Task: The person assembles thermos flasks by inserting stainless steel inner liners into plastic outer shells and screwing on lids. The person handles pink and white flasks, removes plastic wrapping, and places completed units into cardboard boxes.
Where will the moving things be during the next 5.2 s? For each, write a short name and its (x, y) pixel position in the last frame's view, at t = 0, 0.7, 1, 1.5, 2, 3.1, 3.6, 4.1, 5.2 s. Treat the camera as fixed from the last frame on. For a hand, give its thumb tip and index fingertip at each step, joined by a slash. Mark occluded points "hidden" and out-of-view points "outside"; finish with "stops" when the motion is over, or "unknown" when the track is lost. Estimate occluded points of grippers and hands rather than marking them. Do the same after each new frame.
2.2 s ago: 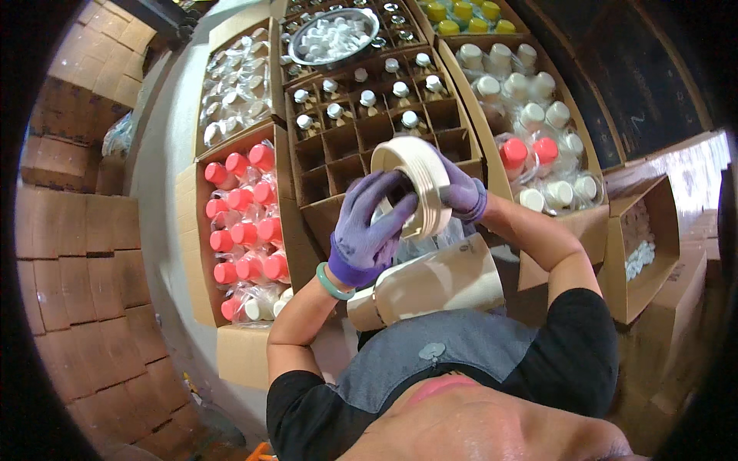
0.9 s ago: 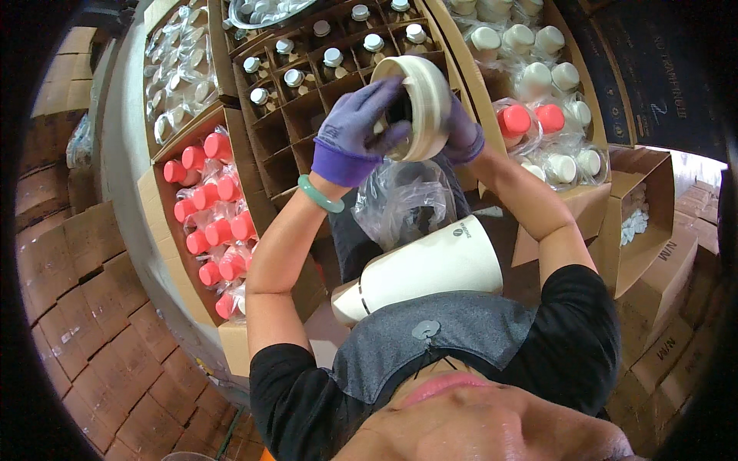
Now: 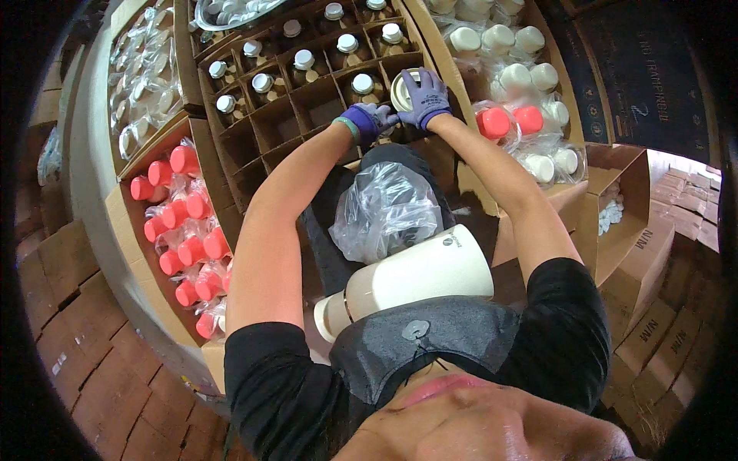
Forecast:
white threaded base cap: (407, 90) (417, 97) (424, 107) (424, 107) (424, 107) (424, 107) (424, 107) (407, 91) (398, 288)
white flask shell: (409, 280) (409, 280) (409, 280) (402, 277) (392, 249) (404, 255) (374, 265) (320, 235) (337, 233)
shiny silver inner liner: hidden (305, 139) (320, 192) (503, 149) (482, 234) hidden hidden (332, 231) hidden
left hand: (382, 131)/(396, 120) (246, 170)/(236, 155) (241, 236)/(259, 249) (363, 346)/(344, 309) (353, 335)/(327, 291) (344, 320)/(310, 283) (291, 325)/(284, 289) (315, 286)/(290, 267) (280, 278)/(291, 258)
right hand: (399, 115)/(403, 70) (412, 115)/(421, 81) (405, 232)/(397, 126) (563, 161)/(552, 147) (486, 259)/(482, 194) (466, 286)/(463, 243) (469, 277)/(451, 250) (411, 114)/(397, 60) (439, 287)/(339, 271)

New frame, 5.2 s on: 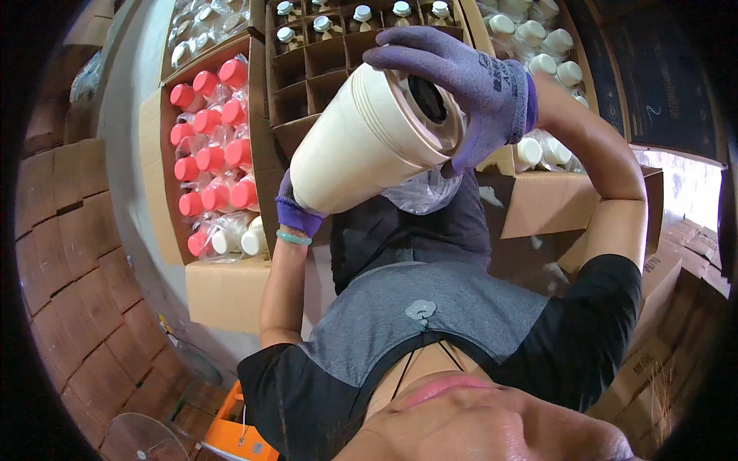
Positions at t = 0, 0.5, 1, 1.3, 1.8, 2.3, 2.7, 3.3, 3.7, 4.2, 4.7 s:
white threaded base cap: (417, 109) (431, 144) (469, 120) (476, 139) (502, 127) (507, 139) (513, 142) (514, 131) (511, 127) (476, 111) (450, 102)
white flask shell: (360, 144) (362, 157) (363, 145) (367, 145) (371, 120) (395, 144) (386, 126) (401, 123) (397, 130) (365, 121) (359, 132)
left hand: (293, 173)/(309, 157) (305, 176)/(311, 163) (244, 181)/(257, 147) (255, 151)/(277, 134) (217, 142)/(257, 117) (244, 153)/(263, 127) (227, 137)/(252, 108) (182, 157)/(225, 97) (194, 185)/(207, 100) (218, 174)/(238, 136) (241, 186)/(251, 154)
right hand: (454, 153)/(376, 50) (471, 181)/(390, 121) (484, 186)/(468, 46) (494, 208)/(468, 97) (512, 191)/(518, 47) (519, 164)/(495, 95) (515, 181)/(511, 90) (519, 168)/(508, 68) (523, 145)/(485, 72) (486, 132)/(480, 51) (447, 100)/(445, 71)

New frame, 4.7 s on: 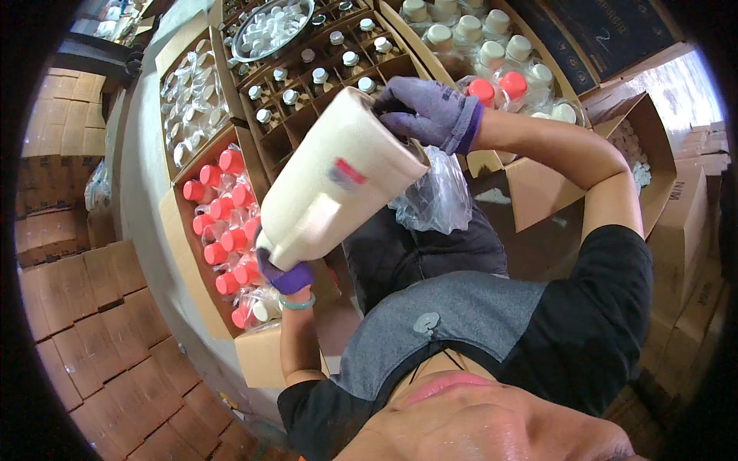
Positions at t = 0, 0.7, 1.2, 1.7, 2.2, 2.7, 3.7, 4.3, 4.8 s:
white threaded base cap: (394, 129) (445, 127) (452, 165) (428, 150) (426, 139) (445, 155) (451, 155) (267, 85) (343, 164)
white flask shell: (334, 182) (350, 185) (355, 199) (337, 191) (338, 187) (348, 211) (357, 214) (252, 183) (308, 224)
clear plastic bag: (434, 196) (434, 196) (434, 196) (434, 196) (434, 196) (434, 196) (434, 196) (392, 181) (370, 213)
left hand: (258, 253)/(260, 225) (284, 270)/(242, 238) (246, 247)/(265, 227) (256, 257)/(256, 234) (262, 261)/(266, 230) (304, 293)/(247, 242) (309, 293)/(251, 258) (266, 250)/(230, 256) (280, 293)/(259, 277)
right hand: (387, 129)/(379, 105) (436, 136)/(415, 96) (459, 187)/(421, 92) (431, 170)/(399, 104) (432, 155)/(423, 127) (435, 163)/(417, 141) (439, 176)/(419, 156) (398, 157)/(399, 143) (360, 173)/(360, 170)

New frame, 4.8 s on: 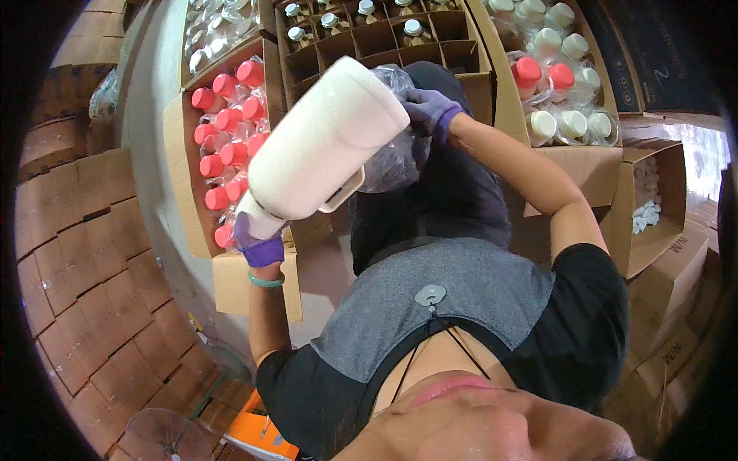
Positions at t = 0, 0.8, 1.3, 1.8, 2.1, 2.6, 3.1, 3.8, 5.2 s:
white flask shell: (321, 144) (345, 148) (259, 149) (286, 85) (293, 70) (274, 74) (195, 137) (226, 232) (226, 232)
clear plastic bag: (398, 144) (328, 115) (205, 223) (276, 88) (290, 84) (276, 83) (205, 140) (228, 227) (228, 227)
pink flask shell with red top: (224, 234) (224, 234) (224, 234) (224, 234) (224, 234) (229, 236) (191, 268) (221, 326) (356, 105)
clear plastic bag: hidden hidden hidden (225, 230) (225, 230) (235, 240) (188, 269) (223, 327) (370, 121)
red threaded base cap: hidden hidden hidden hidden hidden hidden (208, 233) (258, 333) hidden
left hand: (273, 211)/(253, 189) (352, 245)/(365, 238) (300, 207)/(312, 206) (170, 173)/(141, 162) (268, 213)/(262, 210) (246, 204)/(242, 207) (169, 321)/(168, 314) (194, 339)/(196, 339) (370, 133)/(299, 105)
right hand: (391, 105)/(390, 104) (345, 46)/(342, 14) (288, 82)/(263, 66) outside outside/(320, 0) outside/(317, 5) (216, 101)/(215, 107) (239, 229)/(236, 215) (418, 112)/(414, 76)

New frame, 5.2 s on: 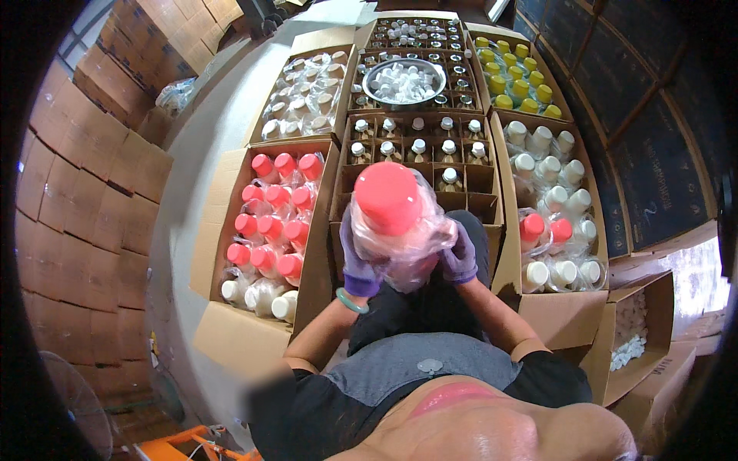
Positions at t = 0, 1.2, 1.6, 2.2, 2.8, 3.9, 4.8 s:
pink flask shell with red top: (398, 230) (394, 229) (384, 201) (344, 206) (400, 239) (413, 317) (413, 317)
clear plastic bag: (404, 244) (422, 230) (426, 182) (441, 238) (463, 265) stops
red threaded base cap: hidden (477, 218) (455, 168) (414, 173) (483, 230) (429, 218) (445, 217)
left hand: (398, 255)/(355, 215) (332, 223)/(326, 201) (321, 232)/(303, 200) (267, 248)/(257, 217) (318, 255)/(295, 207) (418, 236)/(421, 197) (430, 235)/(431, 187)
right hand: (437, 247)/(441, 219) (433, 267)/(431, 257) (458, 208)/(452, 183) (460, 246)/(454, 239) (487, 196)/(454, 199) (434, 264)/(450, 167) (457, 250)/(453, 164)

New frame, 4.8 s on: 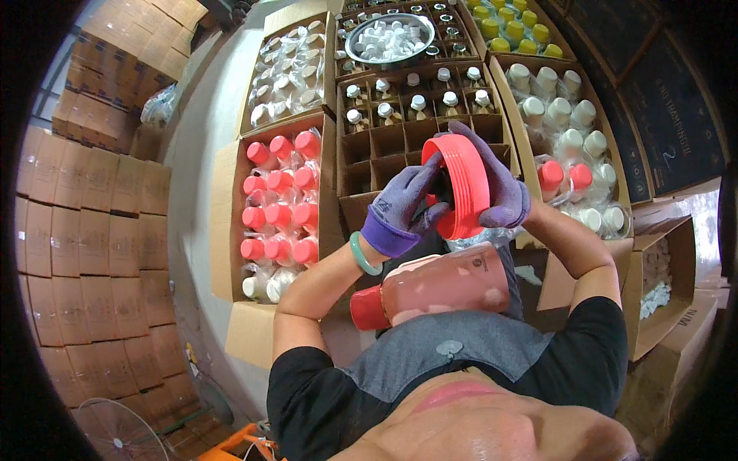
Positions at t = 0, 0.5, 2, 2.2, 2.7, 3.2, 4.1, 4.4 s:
pink flask shell with red top: (436, 289) (436, 289) (436, 289) (436, 289) (436, 289) (436, 289) (431, 228) (438, 232)
red threaded base cap: (458, 187) (465, 192) (474, 150) (480, 150) (492, 149) stops
shiny silver inner liner: (456, 135) (456, 135) (449, 141) (448, 139) (388, 119) (429, 152) (510, 199) (503, 207)
left hand: (444, 208)/(437, 153) (447, 220)/(455, 167) (460, 140)/(460, 126) (454, 141)/(449, 127) (335, 141)/(341, 151) (367, 222)/(374, 196) (386, 270)/(372, 220) (389, 269)/(379, 220)
right hand: (477, 225)/(458, 124) (493, 181)/(444, 149) (472, 166)/(477, 131) (472, 169)/(485, 132) (461, 150)/(465, 109) (486, 149)/(479, 102) (527, 212)/(533, 171) (500, 235)/(500, 177)

